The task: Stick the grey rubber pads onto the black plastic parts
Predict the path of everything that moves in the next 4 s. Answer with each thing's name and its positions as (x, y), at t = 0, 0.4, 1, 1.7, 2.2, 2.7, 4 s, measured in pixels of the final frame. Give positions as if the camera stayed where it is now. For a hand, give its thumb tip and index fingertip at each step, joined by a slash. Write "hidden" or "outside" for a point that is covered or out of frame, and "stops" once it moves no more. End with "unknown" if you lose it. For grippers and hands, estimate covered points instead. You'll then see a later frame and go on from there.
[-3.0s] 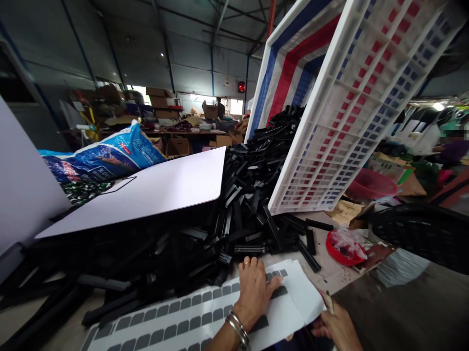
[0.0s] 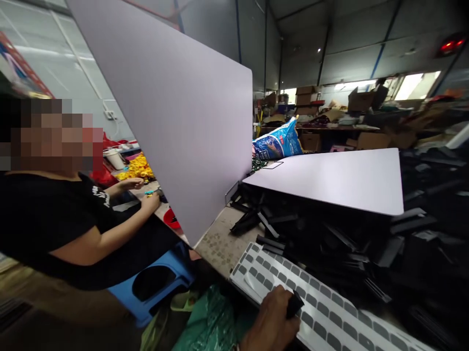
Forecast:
black plastic part: (295, 304) (296, 299) outside outside outside outside outside
left hand: (293, 325)/(293, 296) (305, 311)/(301, 310) outside outside outside outside outside

